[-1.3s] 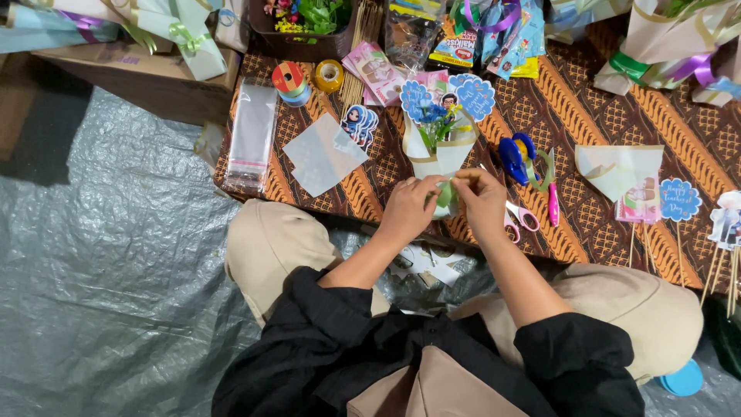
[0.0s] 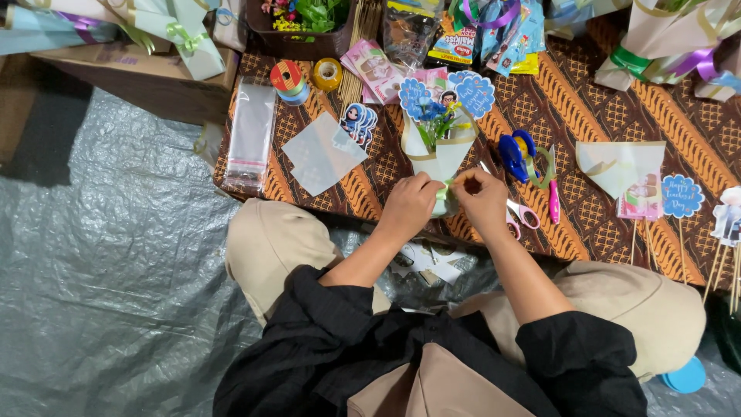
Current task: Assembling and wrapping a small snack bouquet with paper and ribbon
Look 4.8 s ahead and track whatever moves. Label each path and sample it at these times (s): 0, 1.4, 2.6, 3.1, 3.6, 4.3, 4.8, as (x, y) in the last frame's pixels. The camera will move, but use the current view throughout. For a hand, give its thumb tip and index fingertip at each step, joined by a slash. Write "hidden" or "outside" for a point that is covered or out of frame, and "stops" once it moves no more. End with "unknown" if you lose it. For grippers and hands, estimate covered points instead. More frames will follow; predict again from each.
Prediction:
left hand: (435, 189)/(440, 189) (441, 197)/(440, 193) (432, 186)/(426, 182) (441, 189)/(439, 189) (434, 194)/(440, 175) (433, 192)/(440, 190) (438, 191)/(440, 190)
right hand: (456, 186)/(454, 182) (470, 179)/(467, 179) (470, 183)/(464, 186) (463, 184)/(458, 188) (462, 182)/(457, 188) (467, 180)/(459, 187) (457, 184)/(454, 190)

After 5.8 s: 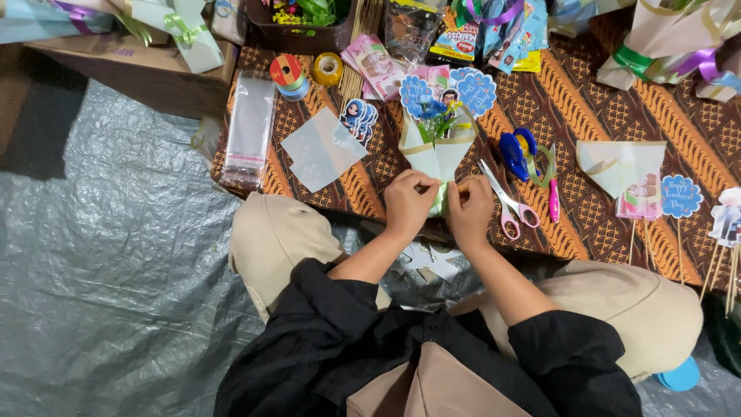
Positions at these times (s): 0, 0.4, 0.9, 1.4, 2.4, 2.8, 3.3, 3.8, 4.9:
right hand: (455, 182)/(458, 195) (454, 181)/(458, 195) (449, 178)/(454, 183) (442, 184)/(446, 180) (460, 183)/(458, 170) (449, 184)/(449, 175) (443, 187)/(449, 183) (449, 181)/(448, 179) (447, 190)/(448, 185)

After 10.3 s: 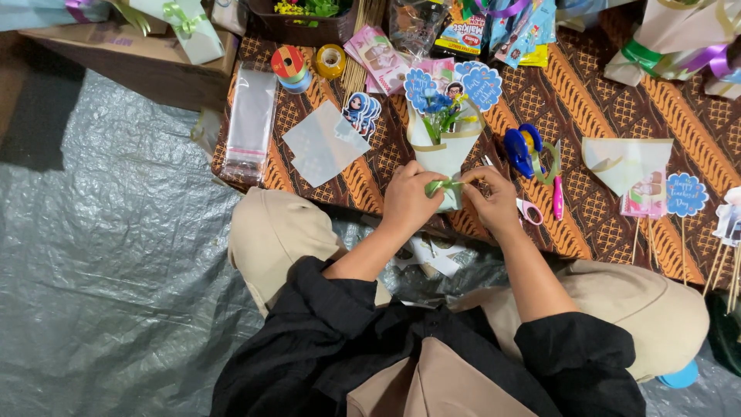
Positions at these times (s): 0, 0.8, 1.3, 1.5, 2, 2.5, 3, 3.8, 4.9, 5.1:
left hand: (438, 190)/(441, 182) (438, 189)/(439, 181) (442, 184)/(444, 178) (441, 181)/(443, 178) (441, 184)/(442, 180) (443, 184)/(442, 185) (442, 186)/(442, 186) (441, 186)/(441, 187) (445, 177)/(444, 179) (445, 177)/(443, 178)
right hand: (461, 183)/(461, 183) (450, 184)/(449, 179) (451, 185)/(454, 181) (459, 185)/(458, 179) (460, 185)/(459, 177) (452, 180)/(454, 177) (448, 175)/(450, 169) (453, 174)/(453, 174) stops

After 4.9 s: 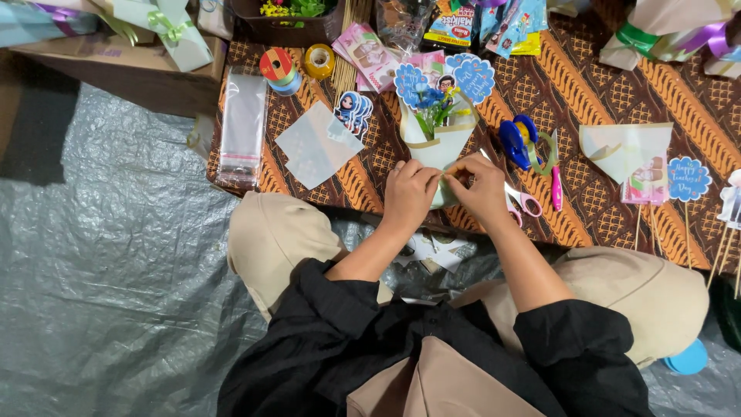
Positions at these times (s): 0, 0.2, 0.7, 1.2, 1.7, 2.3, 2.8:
right hand: (445, 176)/(448, 173) (447, 175)/(450, 170) (452, 172)/(459, 173) (461, 181)/(460, 175) (454, 177)/(456, 173) (451, 186)/(453, 180) (454, 183)/(445, 182)

